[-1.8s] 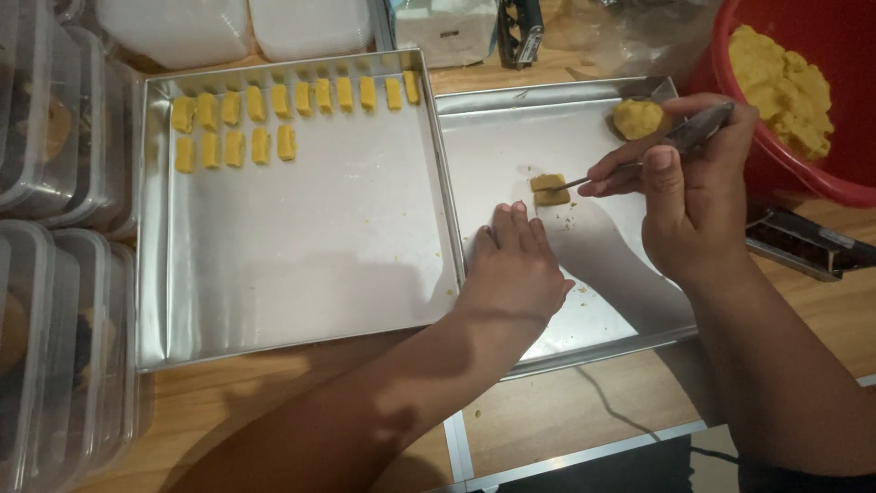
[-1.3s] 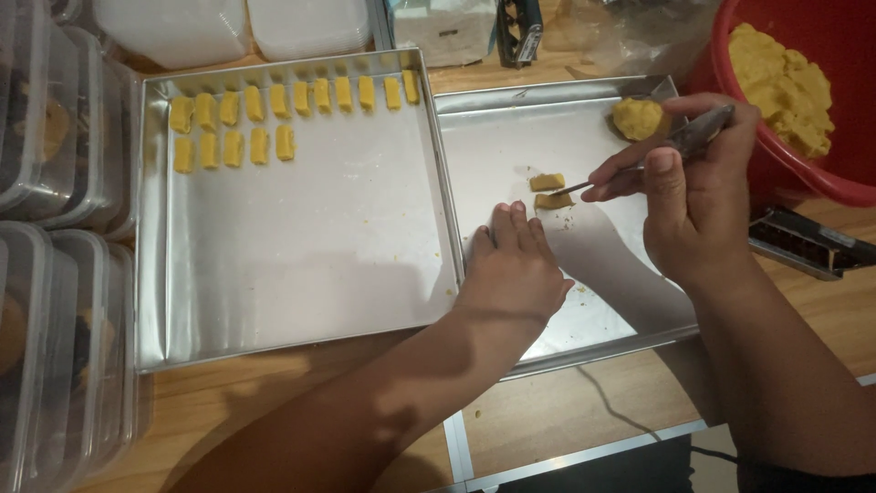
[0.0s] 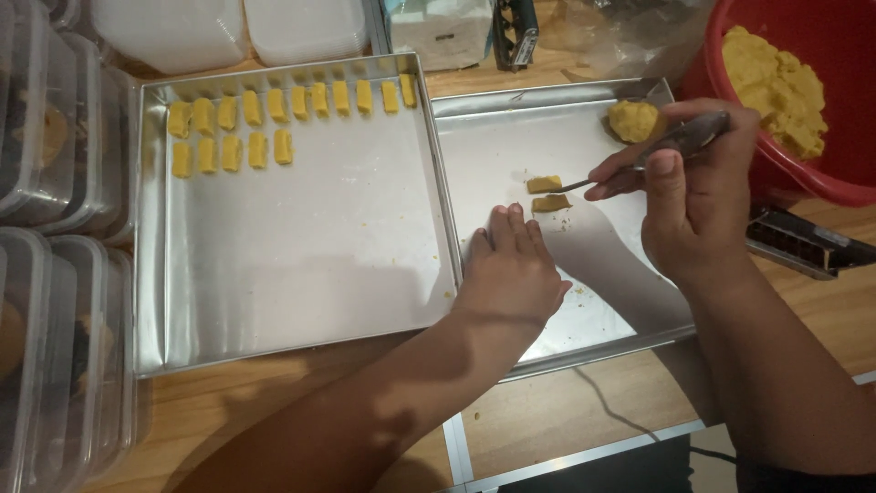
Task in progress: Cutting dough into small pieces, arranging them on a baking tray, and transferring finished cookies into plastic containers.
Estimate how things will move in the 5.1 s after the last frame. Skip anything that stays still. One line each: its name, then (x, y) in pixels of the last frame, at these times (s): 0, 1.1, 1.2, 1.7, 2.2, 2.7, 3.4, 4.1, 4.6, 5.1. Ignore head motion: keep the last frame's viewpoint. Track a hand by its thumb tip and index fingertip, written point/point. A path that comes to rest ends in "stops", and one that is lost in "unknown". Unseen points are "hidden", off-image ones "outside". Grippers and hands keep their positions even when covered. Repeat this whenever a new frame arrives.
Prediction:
metal spoon: (641, 160) (645, 143) (633, 159) (678, 175) (684, 199) (671, 203) (644, 199) (640, 197) (617, 205) hidden
small yellow dough strip: (550, 203) (550, 203) (550, 203) (550, 203) (550, 203) (550, 203) (547, 201) (542, 199) (463, 181) (384, 164)
left hand: (564, 280)/(525, 221) (559, 189)/(548, 234) (561, 187)/(550, 237) (547, 257)/(528, 184) (545, 263)/(518, 208) (546, 265)/(523, 206) (546, 266)/(524, 215) (549, 249)/(528, 197) (535, 215)/(543, 198) (276, 88)/(319, 113)
right hand: (662, 151)/(670, 123) (675, 126)/outside (589, 182)/(639, 104) (635, 183)/(608, 152) (636, 202)/(610, 190) (616, 210)/(592, 192) (597, 211)/(572, 174) (605, 211)/(559, 190) (593, 220)/(544, 216) (590, 203)/(554, 190)

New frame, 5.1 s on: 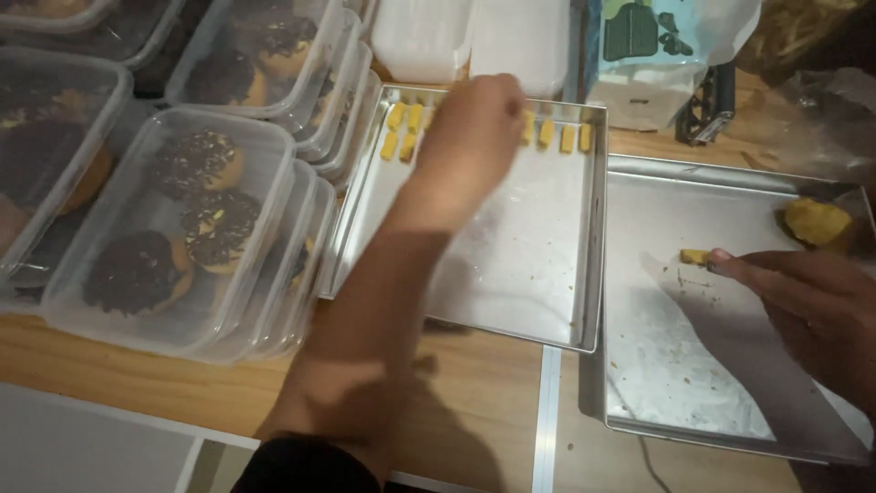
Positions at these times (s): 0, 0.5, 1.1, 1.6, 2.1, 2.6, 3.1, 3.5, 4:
small yellow dough strip: (552, 190) (491, 159) stops
left hand: (502, 109)/(525, 136) (479, 146)/(496, 139) (456, 135)/(479, 124) (600, 159)/(596, 159) (674, 326)/(663, 293) (674, 355)/(666, 301) (666, 387)/(655, 349) (677, 424)/(664, 385) (691, 389)/(704, 323)
right hand: (753, 284)/(719, 260) (760, 285)/(712, 266) (754, 286)/(708, 266) (770, 276)/(737, 244) (746, 284)/(765, 289) (781, 263)/(785, 266) (779, 262)/(779, 265) (780, 269)/(772, 259) (781, 266)/(773, 252)

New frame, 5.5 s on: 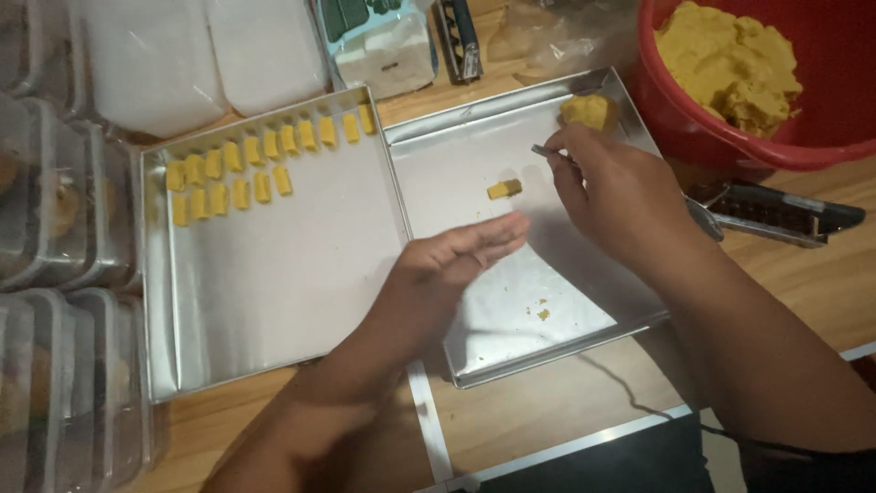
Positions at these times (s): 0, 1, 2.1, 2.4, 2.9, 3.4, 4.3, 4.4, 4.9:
metal spoon: (627, 188) (627, 176) (627, 182) (619, 181) (608, 182) (599, 183) (601, 168) (610, 162) (621, 163)
small yellow dough strip: (504, 189) (504, 189) (504, 189) (504, 189) (502, 185) (496, 186) (502, 168) (496, 157) (281, 131)
left hand: (491, 251)/(515, 219) (493, 234)/(509, 183) (496, 204)/(489, 177) (497, 207)/(492, 174) (487, 204)/(489, 176) (487, 202)/(489, 174) (495, 180)/(499, 167) (497, 171)/(494, 158) (279, 142)/(272, 142)
right hand: (556, 162)/(552, 153) (555, 155)/(544, 146) (556, 191)/(540, 179) (546, 188)/(530, 180) (554, 188)/(542, 182) (546, 186)/(519, 177) (551, 172)/(521, 149) (558, 160)/(532, 139) (561, 151)/(535, 132)

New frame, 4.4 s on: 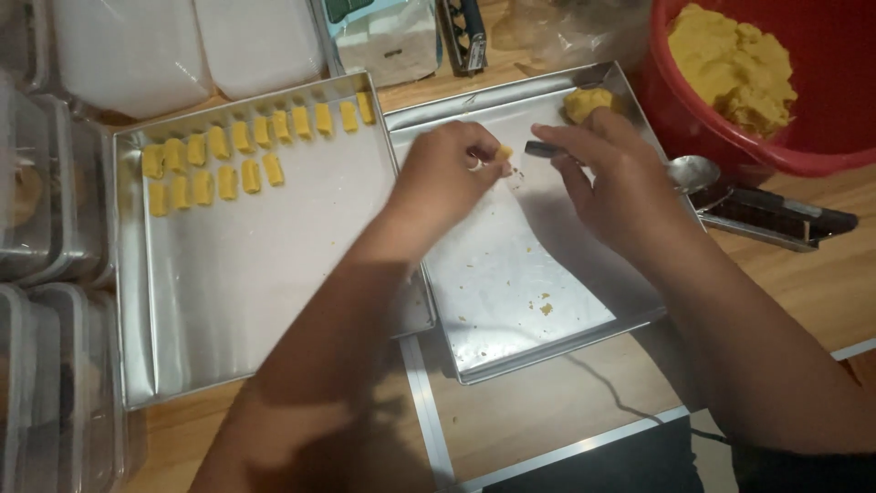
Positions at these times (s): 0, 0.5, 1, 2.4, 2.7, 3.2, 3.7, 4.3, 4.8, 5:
metal spoon: (620, 163) (632, 163) (634, 160) (668, 174) (659, 172) (656, 174) (646, 174) (832, 215) outside outside
small yellow dough strip: (502, 153) (272, 118) (292, 167) (298, 160) stops
left hand: (504, 168)/(501, 155) (272, 129)/(264, 129) (284, 156)/(265, 183) (238, 151)/(257, 127) (264, 176)/(312, 147) (270, 168)/(306, 139) (513, 290)/(512, 294) (542, 321)/(532, 308) (542, 330)/(527, 313) (539, 328)/(523, 320)
right hand: (567, 159)/(541, 136) (570, 150)/(546, 129) (573, 151)/(548, 127) (560, 156)/(588, 153) (558, 159)/(586, 155) (555, 160)/(583, 157) (571, 149)/(568, 128) (628, 117)/(631, 115) outside outside

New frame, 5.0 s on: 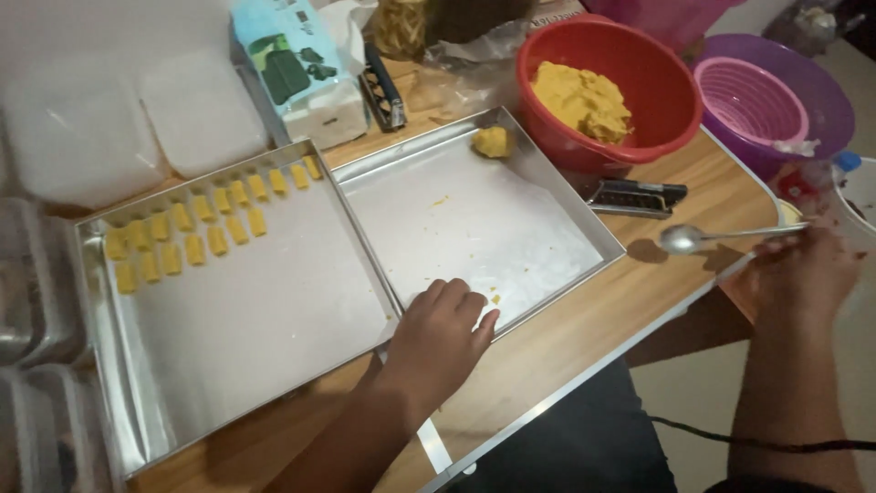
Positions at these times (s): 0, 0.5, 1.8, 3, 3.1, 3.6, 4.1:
metal spoon: (734, 236) (674, 230) (664, 228) stops
yellow dough ball: (491, 141) (491, 141) (486, 141) (442, 220) (444, 228) (459, 283) (463, 211)
left hand: (493, 313)/(480, 311) (495, 312)/(479, 312) (436, 266)/(451, 262) (480, 349)/(499, 341) (480, 350)/(499, 343) (486, 346)/(498, 339) (498, 342)/(499, 338)
right hand: (802, 230)/(810, 226) (738, 225)/(744, 231) (490, 155)/(486, 134) (449, 227)/(428, 216) (450, 236)/(431, 226) (492, 301)/(451, 281) (478, 228)/(455, 195)

